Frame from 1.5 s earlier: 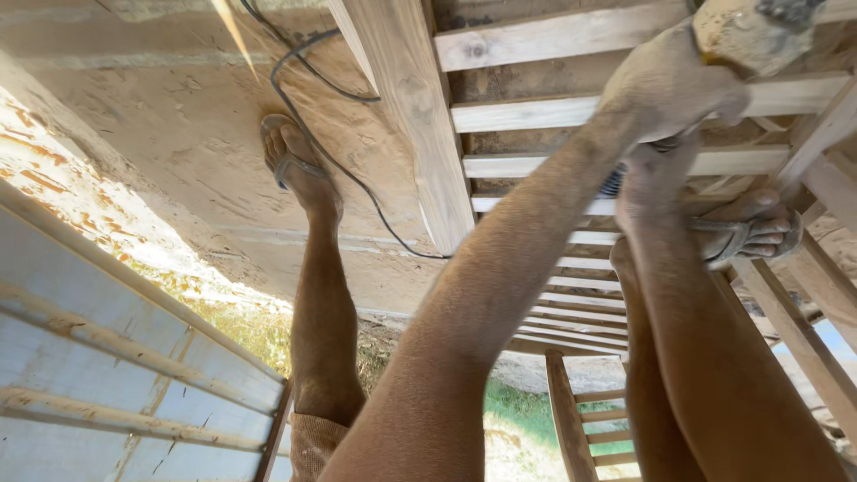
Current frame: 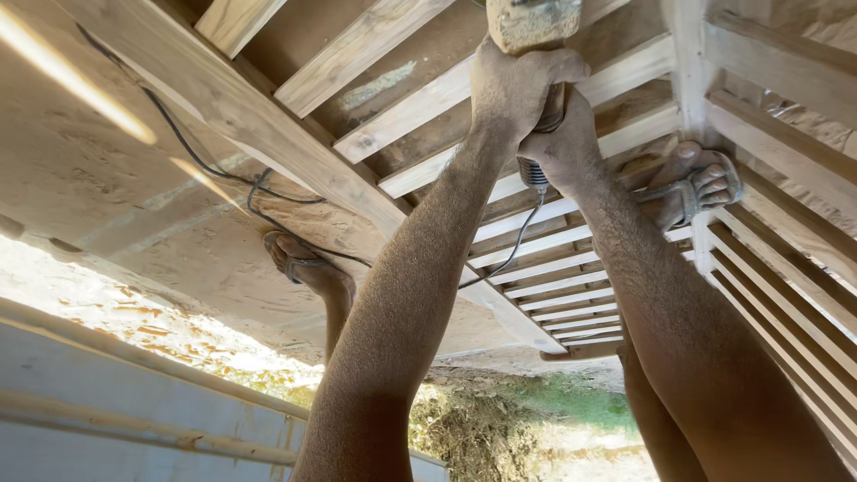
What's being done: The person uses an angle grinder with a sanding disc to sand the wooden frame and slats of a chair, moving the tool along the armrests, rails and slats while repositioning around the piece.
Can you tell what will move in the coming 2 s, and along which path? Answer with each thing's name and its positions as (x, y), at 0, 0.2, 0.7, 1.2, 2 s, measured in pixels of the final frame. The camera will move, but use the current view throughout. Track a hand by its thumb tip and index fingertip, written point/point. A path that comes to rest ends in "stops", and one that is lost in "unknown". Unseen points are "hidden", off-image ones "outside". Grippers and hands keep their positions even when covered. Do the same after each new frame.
angle grinder with sanding disc: (534, 29) (488, 57) (376, 118) (449, 95) (372, 85)
left hand: (580, 71)/(559, 53) (533, 97)/(516, 77) (422, 148)/(415, 127) (492, 133)/(480, 111) (355, 61)/(364, 52)
right hand: (502, 141)/(525, 91) (466, 162)/(487, 113) (407, 201)/(429, 159) (452, 187)/(477, 139) (361, 136)/(370, 79)

